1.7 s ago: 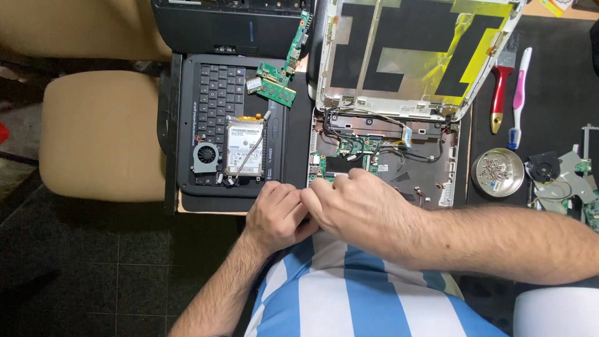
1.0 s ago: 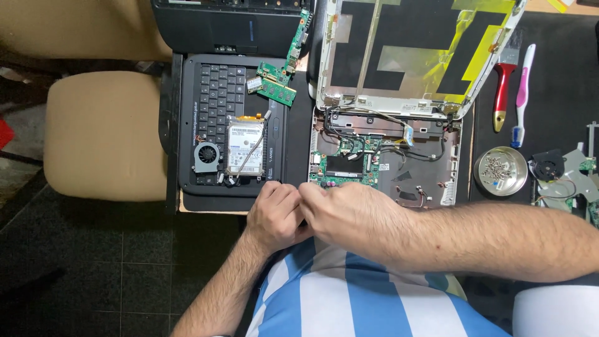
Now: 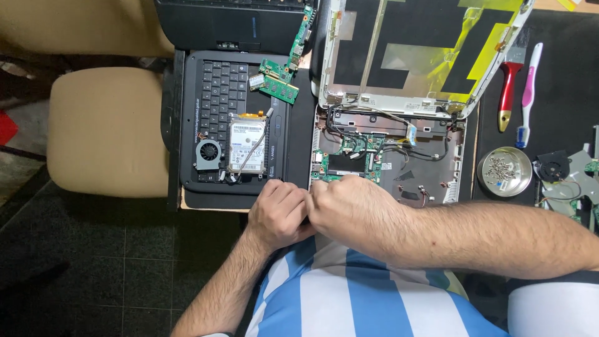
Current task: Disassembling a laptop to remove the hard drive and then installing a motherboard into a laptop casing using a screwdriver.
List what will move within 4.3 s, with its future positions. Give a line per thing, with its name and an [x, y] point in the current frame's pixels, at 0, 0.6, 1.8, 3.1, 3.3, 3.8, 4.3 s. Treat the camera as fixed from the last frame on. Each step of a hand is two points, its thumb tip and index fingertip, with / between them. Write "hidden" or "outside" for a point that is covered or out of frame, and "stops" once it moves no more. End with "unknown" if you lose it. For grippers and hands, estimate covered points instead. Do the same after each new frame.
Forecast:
orange-handled screwdriver: hidden hidden [550, 196] [545, 186] [551, 186] [560, 186] [492, 166]
left hand: [329, 214]/[307, 208] [332, 218]/[314, 208] [343, 193]/[336, 195] [329, 174]/[331, 169] [319, 171]/[329, 163] [319, 171]/[327, 166] [324, 179]/[333, 169]
right hand: [328, 208]/[330, 203] [337, 206]/[333, 197] [536, 183]/[547, 185] [532, 174]/[545, 177] [539, 176]/[553, 180] [551, 175]/[566, 178] [487, 159]/[498, 156]

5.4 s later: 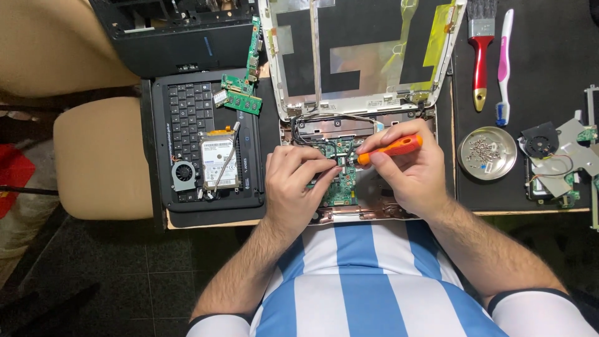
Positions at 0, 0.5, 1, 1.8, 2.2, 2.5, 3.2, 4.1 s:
orange-handled screwdriver: [386, 152] [381, 154] [382, 155] [371, 144] [335, 138] [331, 140] [328, 137] hidden
left hand: [335, 165]/[333, 164] [335, 166]/[334, 166] [335, 173]/[333, 166] [308, 166]/[308, 158] [328, 176]/[308, 152] [328, 177]/[308, 152] [328, 178]/[309, 153] [332, 181]/[312, 152]
right hand: [375, 151]/[387, 139] [369, 155]/[381, 143] [369, 156]/[380, 143] [355, 146]/[371, 130] [322, 142]/[327, 125] [320, 142]/[321, 126] [320, 138]/[319, 125] [309, 142]/[319, 135]

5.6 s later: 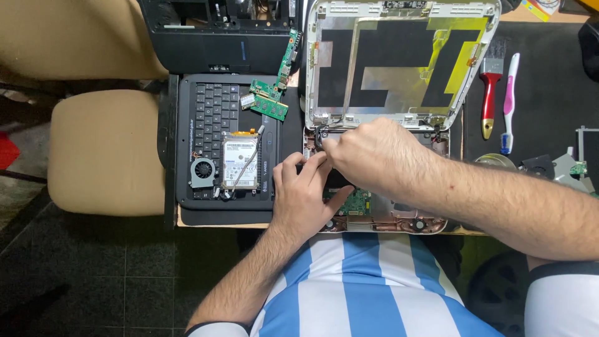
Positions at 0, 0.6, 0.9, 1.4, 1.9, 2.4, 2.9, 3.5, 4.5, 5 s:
orange-handled screwdriver: hidden hidden hidden hidden hidden hidden hidden hidden [390, 176] [381, 168]
small gray cooling fan: [202, 171] [202, 171] [202, 171] [202, 171] [202, 171] [202, 171] [202, 171] [202, 171] [202, 171] [221, 167]
left hand: [350, 188]/[334, 161] [351, 189]/[333, 162] [351, 188]/[332, 165] [350, 188]/[334, 163] [349, 188]/[333, 163] [350, 187]/[333, 164] [350, 188]/[334, 163] [350, 187]/[334, 161] [214, 178]/[186, 164] [229, 180]/[211, 159]
right hand: [347, 154]/[347, 150] [341, 150]/[342, 144] [344, 155]/[341, 151] [347, 150]/[342, 147] [349, 152]/[343, 151] [344, 148]/[341, 147] [339, 149]/[340, 146] [340, 151]/[342, 147] [391, 184]/[380, 167] [374, 171]/[367, 151]

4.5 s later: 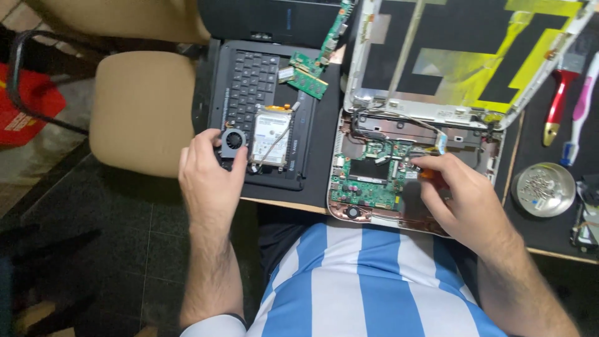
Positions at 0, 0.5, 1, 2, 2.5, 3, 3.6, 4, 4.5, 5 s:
orange-handled screwdriver: [427, 173] [418, 163] [378, 144] [409, 144] [391, 155] hidden hidden hidden hidden [389, 155]
small gray cooling fan: [233, 142] [254, 140] [343, 163] [356, 169] [356, 168] [356, 168] [356, 168] [356, 168] [357, 169] [355, 149]
left hand: [244, 151]/[218, 133] [259, 155]/[244, 131] [337, 172]/[344, 156] [352, 176]/[353, 160] [357, 131]/[354, 131] [353, 129]/[348, 130] [355, 130]/[351, 131] [353, 148]/[349, 141] [358, 180]/[353, 156] [354, 159]/[355, 136]
right hand: [427, 182]/[417, 162] [409, 166]/[405, 143] [376, 150]/[382, 136] [405, 145]/[392, 126] [388, 156]/[382, 140] [385, 155]/[379, 144] [381, 147]/[376, 145] [382, 148]/[376, 144] [383, 157]/[374, 145] [387, 158]/[378, 142]

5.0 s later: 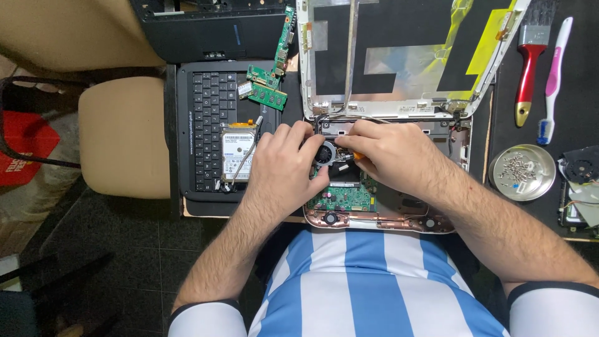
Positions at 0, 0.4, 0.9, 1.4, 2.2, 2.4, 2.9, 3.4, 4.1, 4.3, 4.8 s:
orange-handled screwdriver: [358, 155] [364, 149] [363, 152] [360, 155] [359, 153] [359, 153] [360, 151] [366, 145] [378, 130] [374, 134] [371, 137]
right hand: [358, 158]/[345, 143] [362, 150]/[350, 139] [357, 154]/[350, 143] [357, 158]/[352, 145] [357, 157]/[355, 146] [357, 157]/[355, 146] [358, 155]/[354, 144] [360, 146]/[353, 134] [371, 131]/[364, 122] [366, 134]/[360, 125] [364, 140]/[357, 126]

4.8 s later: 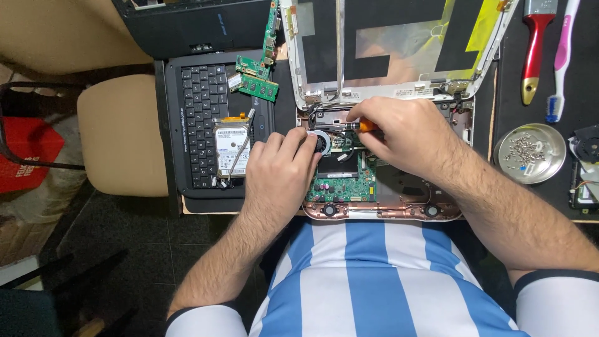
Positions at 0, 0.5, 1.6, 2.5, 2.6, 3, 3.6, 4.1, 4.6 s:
left hand: [318, 152]/[314, 138] [320, 152]/[317, 133] [318, 151]/[325, 133] [318, 151]/[324, 136] [319, 151]/[325, 136] [319, 153]/[326, 134] [319, 152]/[326, 136] [321, 152]/[328, 136] [321, 152]/[323, 134]
right hand: [359, 130]/[352, 115] [358, 133]/[351, 119] [357, 150]/[352, 143] [363, 135]/[367, 130] [362, 135]/[366, 130] [361, 133]/[368, 132] stops

